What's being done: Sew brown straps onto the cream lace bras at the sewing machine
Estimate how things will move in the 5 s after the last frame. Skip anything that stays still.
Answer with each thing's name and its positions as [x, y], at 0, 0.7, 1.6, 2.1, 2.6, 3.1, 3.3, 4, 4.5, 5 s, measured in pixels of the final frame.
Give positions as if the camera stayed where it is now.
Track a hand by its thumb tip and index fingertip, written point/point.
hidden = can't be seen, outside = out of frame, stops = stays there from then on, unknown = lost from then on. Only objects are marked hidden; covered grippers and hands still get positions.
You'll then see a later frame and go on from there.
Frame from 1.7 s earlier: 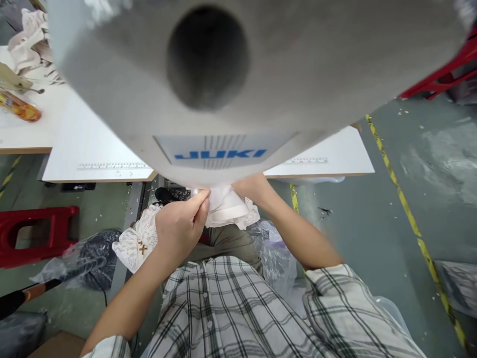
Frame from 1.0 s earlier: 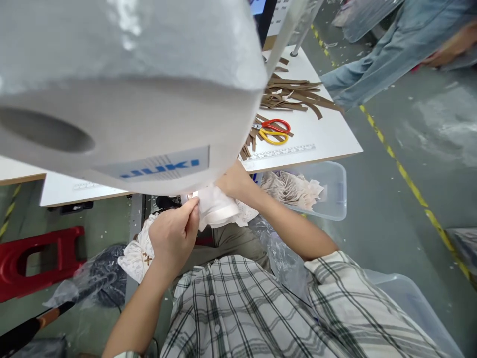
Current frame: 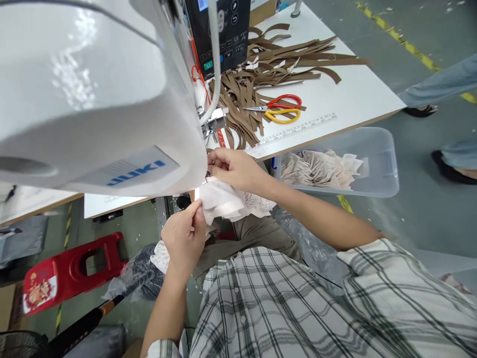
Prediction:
cream lace bra: [222, 199] [225, 222] [227, 228] [224, 231] [224, 232] [223, 233] [223, 235] [223, 237] stops
brown strap: hidden hidden [244, 229] [243, 229] [242, 230] [241, 233] [242, 235] [242, 241] [243, 241] [220, 215]
left hand: [198, 211]/[201, 202] [200, 222]/[202, 211] [223, 242]/[226, 234] [220, 254]/[221, 255] [219, 256]/[221, 261] [220, 257]/[221, 265] [219, 264]/[215, 265] [219, 260]/[218, 267] [216, 263]/[216, 266] [207, 248]/[210, 260]
right hand: [208, 169]/[208, 169] [223, 193]/[227, 197] [238, 264]/[236, 268] [241, 267]/[239, 268] [240, 269]/[238, 271] [237, 272]/[235, 275] [238, 274]/[237, 277] [236, 277]/[233, 286] [238, 278]/[234, 285] [246, 228]/[241, 214]

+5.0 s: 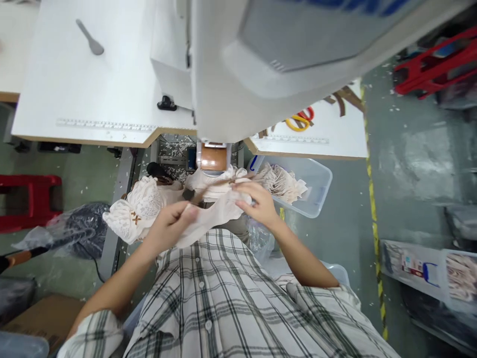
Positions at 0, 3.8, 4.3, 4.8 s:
cream lace bra: [215, 209] [240, 211] [210, 188] [204, 192]
brown strap: [215, 185] hidden [227, 182] [226, 184]
left hand: [198, 213]/[193, 225] [258, 219]/[254, 211] [221, 205]/[219, 211] [210, 189]/[210, 193]
right hand: [233, 205]/[231, 192] [238, 199]/[233, 193] [220, 210]/[217, 205] [232, 198]/[227, 196]

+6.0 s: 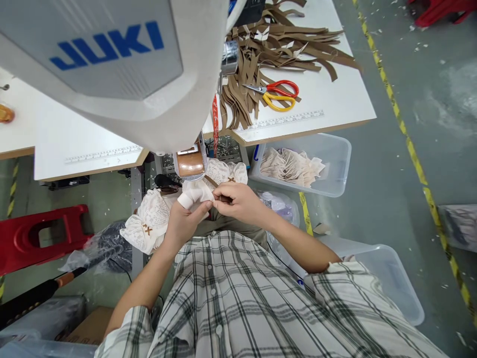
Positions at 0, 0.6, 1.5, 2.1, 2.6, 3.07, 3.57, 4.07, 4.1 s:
cream lace bra: [200, 192] [200, 190] [204, 189] [197, 197] [164, 186] [168, 176] [173, 175] [169, 176] [169, 176]
brown strap: [213, 184] [212, 182] [218, 186] [209, 173] [198, 157] [196, 157] hidden hidden hidden
left hand: [211, 202]/[210, 201] [206, 197]/[206, 199] [213, 200]/[211, 206] [203, 199]/[203, 195] [185, 235]/[174, 179] [189, 197]/[191, 175] [187, 191]/[191, 168] [191, 188]/[194, 165] [191, 188]/[194, 165]
right hand: [216, 202]/[219, 206] [222, 199]/[218, 193] [216, 202]/[217, 207] [218, 199]/[219, 201] [200, 172]/[207, 173] [198, 168]/[210, 159] [197, 161]/[192, 161] [201, 159]/[194, 161] [202, 159]/[193, 160]

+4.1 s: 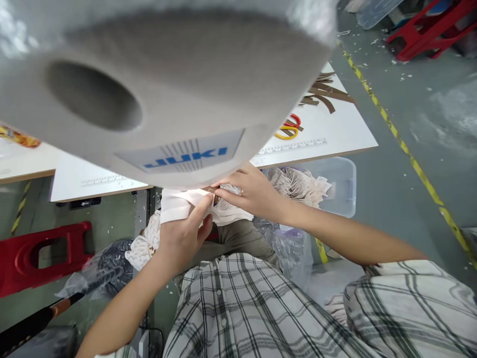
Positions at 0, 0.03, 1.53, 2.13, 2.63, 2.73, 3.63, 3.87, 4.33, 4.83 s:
cream lace bra: [188, 206] [188, 206] [193, 208] [200, 204] [207, 201] [208, 203] [236, 223] [243, 219] [226, 215] [227, 208]
brown strap: hidden hidden hidden hidden [215, 146] [215, 146] [235, 190] [241, 204] [205, 217] hidden
left hand: [207, 217]/[212, 196] [207, 217]/[212, 196] [215, 213]/[202, 191] [216, 215]/[206, 188] [215, 217]/[208, 186] [216, 218]/[208, 186] [248, 261]/[234, 223] [234, 249]/[238, 231] [219, 224]/[220, 234] [218, 222]/[213, 234]

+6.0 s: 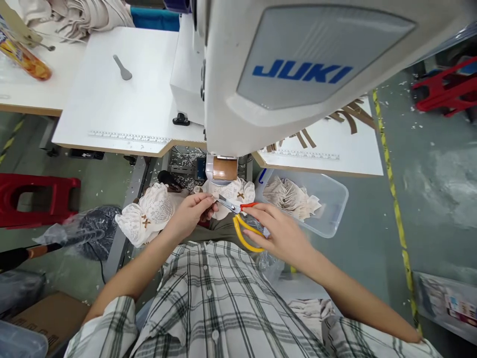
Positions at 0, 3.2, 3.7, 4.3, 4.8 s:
cream lace bra: [222, 197] [207, 173] [206, 172] [211, 173] [217, 177]
red and yellow scissors: [243, 219] hidden hidden [312, 116] [312, 116]
left hand: [216, 197]/[216, 209] [223, 195]/[220, 166] stops
right hand: [247, 228]/[240, 211] [233, 139]/[234, 143] [232, 138]/[238, 146] [237, 136]/[234, 137] [255, 155]/[249, 156]

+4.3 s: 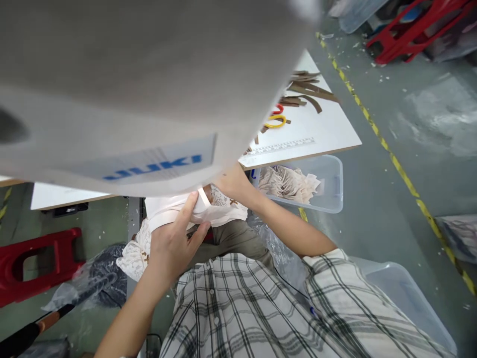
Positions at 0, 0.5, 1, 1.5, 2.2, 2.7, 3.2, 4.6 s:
cream lace bra: [186, 208] [193, 209] [195, 211] [197, 211] [233, 216] [223, 221] [240, 267] [211, 300]
brown strap: hidden hidden hidden hidden [229, 201] [204, 225] [223, 219] [164, 255]
left hand: [205, 222]/[194, 194] [206, 224]/[194, 196] [205, 222]/[189, 196] [205, 222]/[177, 191] [221, 252]/[228, 231] [213, 247]/[217, 258] unknown
right hand: [199, 166]/[198, 166] [223, 178]/[220, 178] [223, 183]/[220, 188] [221, 188]/[218, 189] [229, 227]/[228, 228] [231, 236]/[231, 243] [259, 252]/[245, 249] [195, 275]/[198, 273]

